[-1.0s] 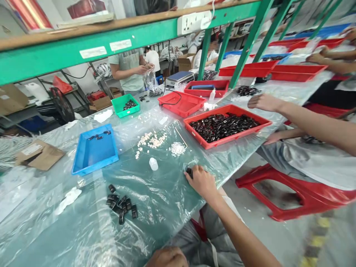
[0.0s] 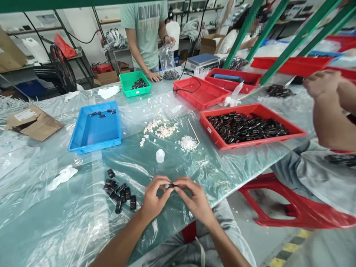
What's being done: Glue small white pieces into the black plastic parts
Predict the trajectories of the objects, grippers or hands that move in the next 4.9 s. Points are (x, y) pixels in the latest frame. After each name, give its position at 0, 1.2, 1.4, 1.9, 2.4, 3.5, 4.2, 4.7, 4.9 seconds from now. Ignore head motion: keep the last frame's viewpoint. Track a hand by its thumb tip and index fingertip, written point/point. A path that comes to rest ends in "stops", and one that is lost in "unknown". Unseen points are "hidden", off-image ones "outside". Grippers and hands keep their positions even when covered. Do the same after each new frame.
small black plastic part: (170, 186) (173, 191) (173, 191) (175, 191) (176, 191) (178, 196) (175, 194) (172, 192) (170, 191)
left hand: (170, 186)/(169, 185) (177, 196)/(178, 196) (178, 195)/(178, 196) (179, 194)/(179, 197) (178, 194)/(178, 197) (178, 193)/(178, 199) (177, 193)/(178, 197) (176, 190)/(173, 196) (175, 189)/(172, 195)
right hand: (173, 188)/(169, 185) (182, 192)/(181, 192) (181, 191)/(180, 193) (182, 190)/(180, 190) (181, 189)/(177, 189) (182, 193)/(178, 193) (181, 197)/(177, 190) (177, 191)/(173, 188) (176, 192)/(170, 187)

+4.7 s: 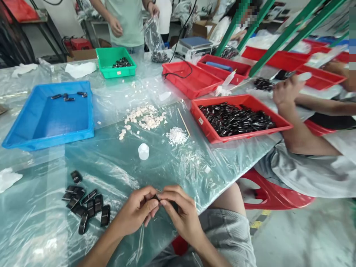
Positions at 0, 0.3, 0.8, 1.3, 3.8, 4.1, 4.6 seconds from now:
small black plastic part: (156, 198) (151, 196) hidden hidden (40, 118) stops
small black plastic part: (105, 215) (105, 215) (105, 215) (105, 215) (105, 215) (108, 216) (153, 189)
translucent glue squeeze bottle: (144, 151) (144, 151) (144, 151) (144, 151) (144, 151) (141, 158) (185, 178)
right hand: (162, 200)/(157, 198) (161, 202)/(153, 197) (248, 193)/(243, 186) (227, 194)/(224, 189) (157, 153)/(153, 143) (142, 164)/(142, 151) (188, 179)/(177, 165)

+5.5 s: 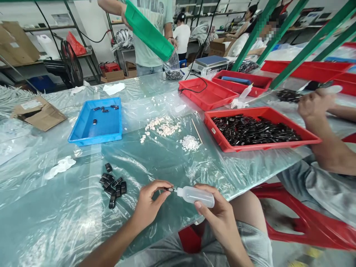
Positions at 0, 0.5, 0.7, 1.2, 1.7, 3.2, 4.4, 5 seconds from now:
small black plastic part: (169, 189) (170, 194) (170, 195) (171, 197) (172, 197) (170, 198) (174, 204) (172, 197)
translucent glue squeeze bottle: (195, 196) (197, 207) (198, 208) (199, 208) (202, 207) (199, 211) (202, 219) (214, 204)
left hand: (169, 190)/(172, 187) (172, 195)/(177, 193) (173, 197)/(177, 194) (172, 199)/(179, 197) (173, 199)/(179, 197) (173, 204)/(179, 195) (174, 205)/(183, 198) (173, 202)/(181, 194)
right hand: (194, 200)/(195, 190) (193, 212)/(195, 199) (193, 214)/(195, 195) (196, 215)/(204, 187) (197, 213)/(204, 186) (196, 218)/(204, 192) (199, 223)/(210, 193) (209, 209)/(210, 198)

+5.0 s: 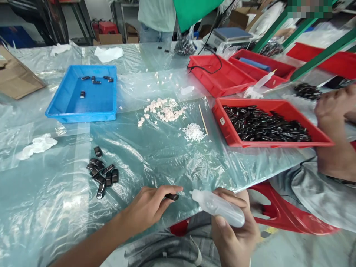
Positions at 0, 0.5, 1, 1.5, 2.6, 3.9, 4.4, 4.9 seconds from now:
small black plastic part: (172, 197) (166, 190) (169, 191) (152, 172) (173, 206) (154, 201) (165, 205) (169, 209)
translucent glue squeeze bottle: (218, 207) (192, 167) (194, 165) stops
left hand: (171, 201)/(181, 192) (163, 190)/(170, 187) (167, 194)/(173, 192) (155, 175)/(158, 174) (175, 209)/(174, 205) (167, 200)/(156, 199) (171, 212)/(168, 205) (175, 215)/(173, 211)
right hand: (212, 212)/(215, 200) (190, 170)/(195, 162) (201, 135)/(197, 134) (167, 115)/(169, 112) (188, 215)/(182, 211) (208, 140)/(206, 145) (189, 225)/(187, 224) (185, 225)/(184, 217)

